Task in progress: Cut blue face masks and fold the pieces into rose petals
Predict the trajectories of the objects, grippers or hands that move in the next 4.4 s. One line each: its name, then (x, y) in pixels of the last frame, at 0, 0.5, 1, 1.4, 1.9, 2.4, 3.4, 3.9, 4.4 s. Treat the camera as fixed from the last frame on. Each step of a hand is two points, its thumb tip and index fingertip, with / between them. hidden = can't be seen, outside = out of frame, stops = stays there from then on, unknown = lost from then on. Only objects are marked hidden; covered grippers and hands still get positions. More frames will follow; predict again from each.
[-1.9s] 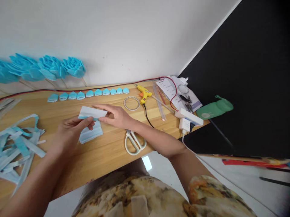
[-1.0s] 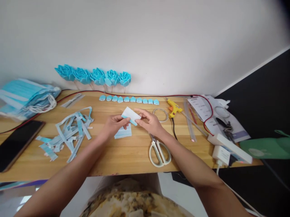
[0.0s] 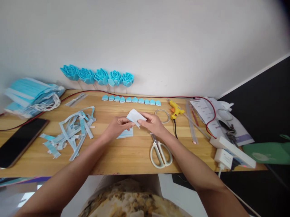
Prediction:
blue and white mask piece: (136, 117) (135, 117) (134, 116) (134, 116) (135, 116) (136, 116) (135, 116) (129, 114) (132, 116)
left hand: (137, 124)/(133, 128) (135, 123)/(130, 129) (136, 121)/(129, 128) (135, 122)/(129, 128) (135, 123)/(130, 128) (134, 123)/(135, 125) (135, 121)/(131, 127) (128, 113)/(128, 119) (132, 116)/(128, 124)
right hand: (138, 121)/(134, 113) (137, 123)/(134, 113) (137, 124)/(133, 112) (137, 122)/(134, 112) (137, 122)/(135, 112) (138, 121)/(136, 111) (136, 125)/(133, 113) (144, 118)/(141, 104) (138, 124)/(132, 124)

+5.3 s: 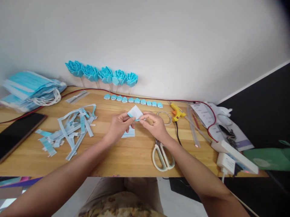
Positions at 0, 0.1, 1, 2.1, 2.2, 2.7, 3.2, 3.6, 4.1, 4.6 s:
blue and white mask piece: (135, 113) (135, 112) (136, 115) (138, 116) (138, 116) (140, 116) (140, 116) (141, 117) (140, 123) (139, 124)
left hand: (138, 117)/(137, 119) (137, 118)/(136, 120) (138, 121)/(136, 112) (137, 116)/(134, 124) (138, 116)/(134, 124) (137, 115)/(136, 124) (138, 121)/(136, 126) (138, 118)/(136, 123) (139, 123)/(137, 126) (138, 122)/(136, 126)
right hand: (141, 121)/(140, 121) (141, 120)/(141, 120) (142, 120)/(143, 121) (139, 123)/(138, 110) (140, 124)/(138, 110) (140, 122)/(138, 112) (141, 120)/(138, 110) (139, 123)/(137, 117) (141, 119)/(142, 122) (142, 119)/(142, 119)

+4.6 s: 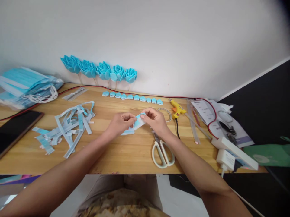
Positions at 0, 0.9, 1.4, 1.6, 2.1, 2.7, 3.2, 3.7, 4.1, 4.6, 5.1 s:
blue and white mask piece: (139, 121) (137, 122) (137, 121) (136, 120) (138, 119) (140, 115) (139, 114) stops
right hand: (141, 116)/(141, 116) (142, 119)/(138, 118) (142, 114)/(140, 120) (139, 118)/(140, 121) (137, 121)/(140, 124) (141, 116)/(144, 121) (143, 113)/(143, 115) (144, 111)/(143, 112) (138, 118)/(140, 117) (140, 116)/(141, 117) (141, 116)/(144, 117)

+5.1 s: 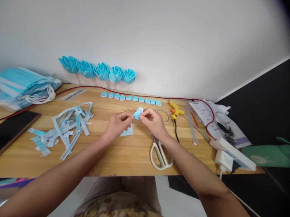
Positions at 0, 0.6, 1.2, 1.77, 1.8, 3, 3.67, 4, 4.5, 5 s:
left hand: (135, 117)/(134, 122) (136, 115)/(133, 124) (136, 115)/(134, 123) (135, 115)/(133, 123) (135, 115)/(133, 123) (136, 118)/(134, 122) (132, 112)/(131, 115) (134, 115)/(133, 119) (135, 115)/(133, 119) (136, 117)/(132, 123)
right hand: (140, 117)/(143, 118) (140, 118)/(141, 111) (139, 118)/(140, 114) (139, 118)/(140, 116) (139, 118)/(140, 116) (139, 116)/(139, 110) (140, 123)/(132, 113) (137, 122)/(135, 123) (138, 119)/(139, 119) (138, 118)/(140, 120)

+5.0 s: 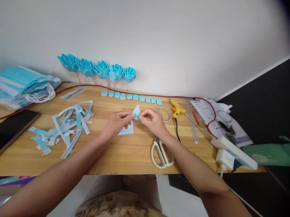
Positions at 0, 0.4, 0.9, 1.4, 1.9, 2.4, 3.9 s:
right hand: (139, 117)/(141, 119) (139, 116)/(139, 116) (141, 114)/(144, 117) (139, 117)/(140, 119) (143, 111)/(142, 118) (140, 116)/(140, 118) (138, 118)/(142, 122)

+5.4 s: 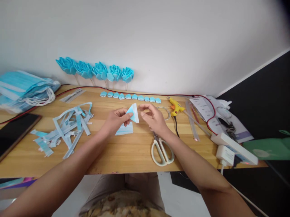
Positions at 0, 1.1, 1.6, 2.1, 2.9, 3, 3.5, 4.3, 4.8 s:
blue and white mask piece: (133, 113) (133, 111) (134, 112) (135, 112) (136, 120) (136, 120) (135, 119) (135, 118) (133, 115)
left hand: (134, 114)/(129, 120) (135, 115)/(130, 120) (136, 116)/(132, 120) (136, 117)/(132, 121) (139, 123)/(133, 125) (139, 122)/(133, 125) (138, 119)/(134, 122) (138, 117)/(134, 121) (136, 115)/(132, 119)
right hand: (141, 113)/(139, 109) (136, 117)/(138, 116) (137, 117)/(135, 108) (137, 117)/(139, 117) (137, 117)/(137, 118) (138, 117)/(136, 118) (140, 117)/(132, 117) (142, 116)/(132, 114) (139, 115)/(135, 113)

